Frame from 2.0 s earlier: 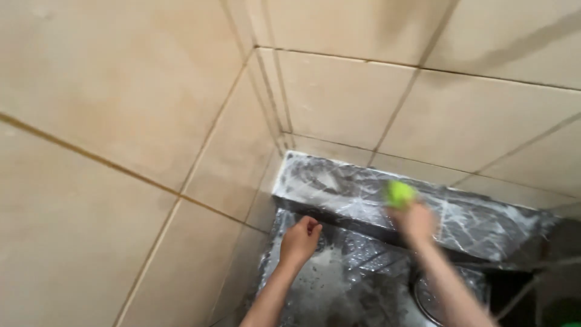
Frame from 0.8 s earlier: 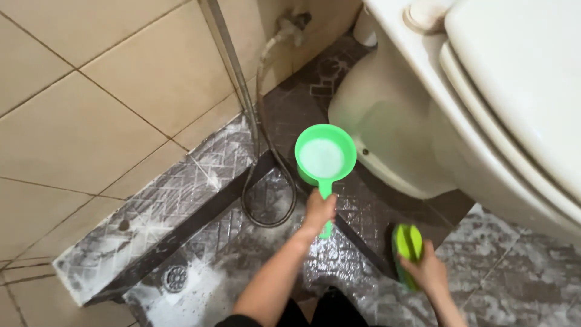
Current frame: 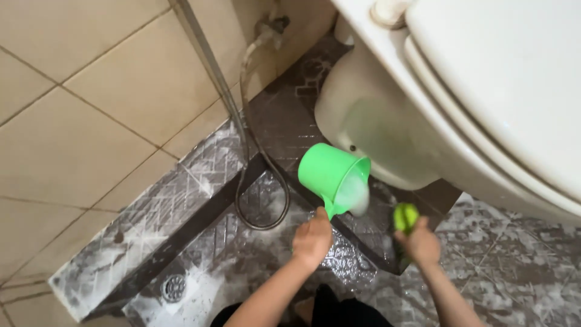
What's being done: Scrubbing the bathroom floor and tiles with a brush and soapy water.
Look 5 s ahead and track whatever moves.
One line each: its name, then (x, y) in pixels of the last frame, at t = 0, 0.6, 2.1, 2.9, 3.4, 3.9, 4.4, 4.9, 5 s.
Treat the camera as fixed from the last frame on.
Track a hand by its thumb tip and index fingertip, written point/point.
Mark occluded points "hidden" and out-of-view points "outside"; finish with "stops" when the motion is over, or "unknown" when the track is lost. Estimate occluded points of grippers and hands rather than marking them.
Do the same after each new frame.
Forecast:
lime green scrub brush: (407, 227) (408, 215) (276, 130) (258, 124) (343, 178) (388, 181) (393, 176) (455, 188) (439, 206)
green plastic water dipper: (334, 180) (330, 173) (234, 190) (224, 183) (267, 166) (291, 155) (306, 158) (320, 154) (321, 153)
left hand: (322, 225)/(321, 220) (324, 212)/(319, 216) (239, 246)/(238, 236) (234, 238)/(233, 225) (270, 219)/(269, 209) (289, 207)/(284, 206) (301, 210)/(298, 201) (311, 204)/(306, 201) (312, 204)/(306, 202)
right hand: (389, 234)/(411, 222) (390, 219)/(411, 208) (271, 138)/(282, 120) (260, 133)/(265, 120) (338, 192)/(343, 170) (381, 181)/(385, 182) (390, 179)/(397, 181) (442, 202)/(469, 187) (437, 212)/(468, 195)

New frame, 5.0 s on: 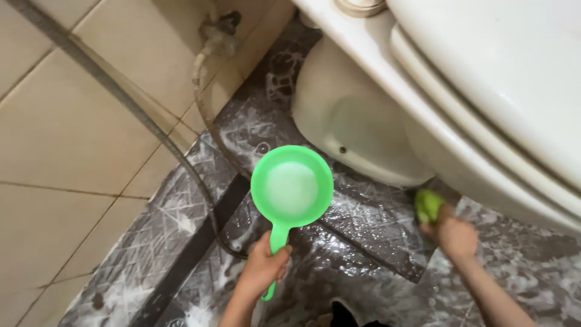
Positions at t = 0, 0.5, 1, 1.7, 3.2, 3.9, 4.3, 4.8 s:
lime green scrub brush: (429, 210) (446, 204) (354, 235) (245, 108) (351, 199) (437, 220) (428, 202) (423, 233)
green plastic water dipper: (291, 190) (288, 197) (255, 198) (214, 218) (282, 233) (343, 238) (359, 222) (383, 224)
left hand: (291, 248)/(285, 244) (287, 253)/(285, 243) (262, 260)/(261, 247) (221, 285)/(216, 263) (274, 298)/(274, 283) (317, 296)/(317, 284) (336, 273)/(337, 263) (360, 274)/(360, 259)
right hand: (428, 217)/(457, 194) (425, 218)/(445, 209) (355, 243)/(367, 217) (239, 124)/(254, 106) (347, 215)/(362, 195) (430, 192)/(444, 204) (432, 179)/(443, 169) (422, 219)/(454, 205)

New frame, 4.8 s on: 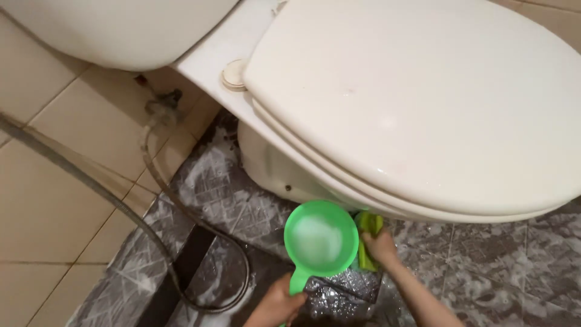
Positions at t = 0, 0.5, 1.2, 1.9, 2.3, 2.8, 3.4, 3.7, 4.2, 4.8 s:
lime green scrub brush: (369, 239) (465, 192) outside outside (574, 127) (544, 216) (428, 151) (417, 163) (398, 182) (410, 170)
green plastic water dipper: (320, 243) (304, 281) hidden hidden outside outside (541, 233) (516, 245) (506, 240) (496, 242)
left hand: (306, 291)/(307, 278) outside/(298, 319) unknown
right hand: (364, 227)/(388, 208) (459, 171)/(490, 178) outside outside (573, 133)/(543, 113) (575, 224)/(520, 195) (437, 172)/(402, 147) (390, 150)/(383, 133) (409, 170)/(379, 160) (391, 158)/(368, 140)

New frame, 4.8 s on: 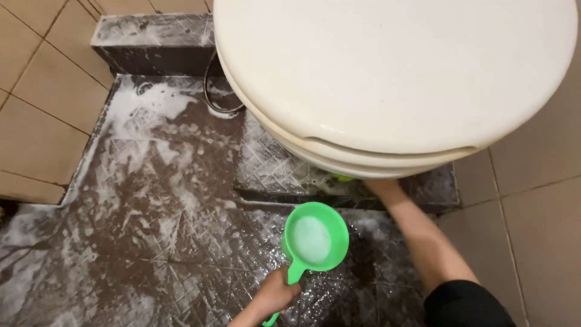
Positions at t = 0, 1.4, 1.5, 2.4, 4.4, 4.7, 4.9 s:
lime green scrub brush: (346, 177) (264, 143) (311, 156) (277, 146) (352, 168) (394, 168) (413, 205)
green plastic water dipper: (314, 239) (241, 209) (238, 208) (239, 205) hidden (323, 255) (335, 251)
left hand: (297, 289)/(294, 283) (237, 257)/(234, 254) (233, 251)/(228, 249) (233, 249)/(230, 246) unknown
right hand: (351, 163)/(356, 141) (267, 156)/(275, 138) (296, 161)/(305, 144) (281, 156)/(292, 137) (378, 149)/(385, 146) (389, 182)/(407, 168) (401, 217)/(422, 208)

